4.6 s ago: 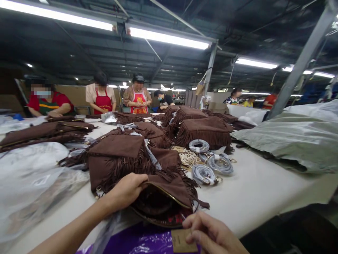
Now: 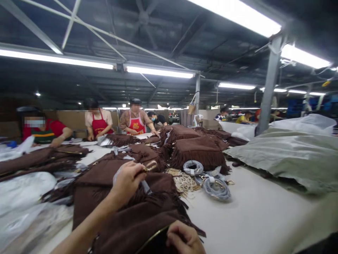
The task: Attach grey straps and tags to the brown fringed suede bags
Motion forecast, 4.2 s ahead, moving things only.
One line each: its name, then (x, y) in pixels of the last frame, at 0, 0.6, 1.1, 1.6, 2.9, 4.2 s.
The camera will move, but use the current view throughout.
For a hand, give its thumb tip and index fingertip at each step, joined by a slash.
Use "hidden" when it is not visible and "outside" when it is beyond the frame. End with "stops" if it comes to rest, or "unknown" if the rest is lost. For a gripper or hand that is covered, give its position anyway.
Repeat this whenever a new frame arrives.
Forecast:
brown fringed suede bag: (143, 226) (111, 241) stops
coiled grey strap: (119, 176) (128, 199) (136, 221) (133, 224) (134, 232) (137, 236)
left hand: (146, 175)/(146, 178) (152, 221)/(163, 212) (156, 226)/(167, 227) (154, 239)/(159, 243) (165, 252)/(167, 247) outside
right hand: (167, 236)/(169, 247) (161, 236)/(164, 245) (160, 238)/(165, 245) (159, 242)/(165, 250) unknown

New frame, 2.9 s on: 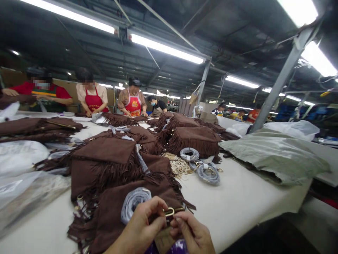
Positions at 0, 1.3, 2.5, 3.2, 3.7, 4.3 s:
brown fringed suede bag: (124, 212) (124, 212) (130, 212) (141, 208) (135, 213) (134, 209)
coiled grey strap: (135, 203) (136, 206) (185, 205) (165, 232) (173, 242) hidden
left hand: (165, 221)/(167, 217) (163, 226)/(164, 228) (134, 209)/(134, 216) (143, 192)/(144, 199) (142, 208)/(150, 211) (138, 217)/(147, 220)

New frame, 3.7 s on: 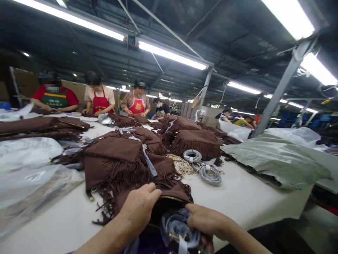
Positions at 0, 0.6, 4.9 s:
brown fringed suede bag: (114, 154) (114, 154) (139, 153)
left hand: (152, 198)/(158, 201) (148, 206)/(156, 210) (159, 108)/(157, 118)
right hand: (192, 229)/(183, 220) (165, 218)/(156, 215) unknown

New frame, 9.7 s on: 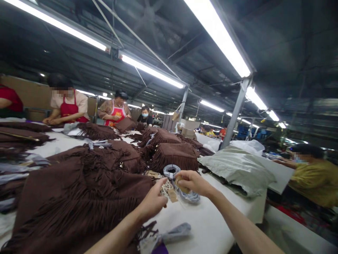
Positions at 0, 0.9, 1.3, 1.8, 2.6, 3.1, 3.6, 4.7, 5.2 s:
brown fringed suede bag: (79, 219) (79, 219) (71, 249) (70, 252) (76, 246) (75, 244) (71, 247) (75, 242) (75, 244)
brown cardboard tag: (184, 188) outside outside hidden hidden hidden (174, 248) hidden hidden
right hand: (180, 184)/(176, 184) (161, 226)/(160, 227) outside outside (153, 232)/(152, 238) (150, 228)/(148, 235) (145, 228)/(144, 237) (142, 229)/(143, 239) (142, 230)/(144, 241)

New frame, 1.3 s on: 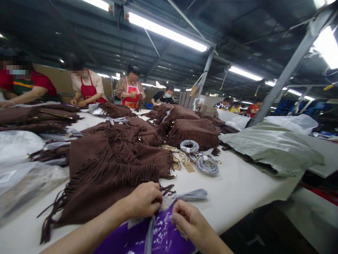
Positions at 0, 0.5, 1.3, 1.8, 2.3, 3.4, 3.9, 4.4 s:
brown cardboard tag: (182, 231) hidden hidden hidden (190, 205) hidden hidden hidden
left hand: (157, 205)/(161, 209) (164, 213)/(168, 211) (155, 197)/(172, 186) (154, 196)/(170, 183) (159, 191)/(167, 188) (155, 175)/(157, 172) (160, 188)/(160, 190) (159, 192)/(157, 195)
right hand: (172, 214)/(175, 220) (169, 212)/(164, 212) (170, 191)/(169, 195) (167, 188)/(166, 192) (163, 188)/(163, 194) stops

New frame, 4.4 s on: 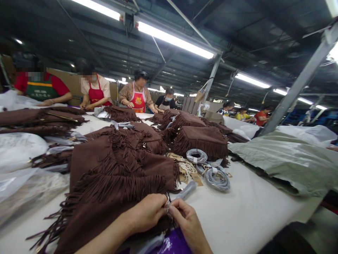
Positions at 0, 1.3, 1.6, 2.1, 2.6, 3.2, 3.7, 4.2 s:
brown fringed suede bag: (111, 210) (106, 209) (106, 209) (106, 209) (106, 209) (106, 209) (104, 217) (114, 217)
brown cardboard tag: hidden (182, 215) (183, 211) (179, 208) (176, 205) (158, 185) (181, 217) hidden
left hand: (166, 210)/(163, 214) (166, 218)/(168, 213) (166, 220)/(166, 217) (171, 220)/(174, 227) (169, 206)/(172, 205) (157, 183)/(152, 181) (167, 217)/(179, 202) outside
right hand: (169, 206)/(171, 214) (185, 217)/(181, 214) (187, 213)/(183, 207) (178, 208)/(170, 205) (176, 203)/(173, 203) (186, 218)/(186, 222) (184, 246)/(177, 238) (175, 228)/(163, 223)

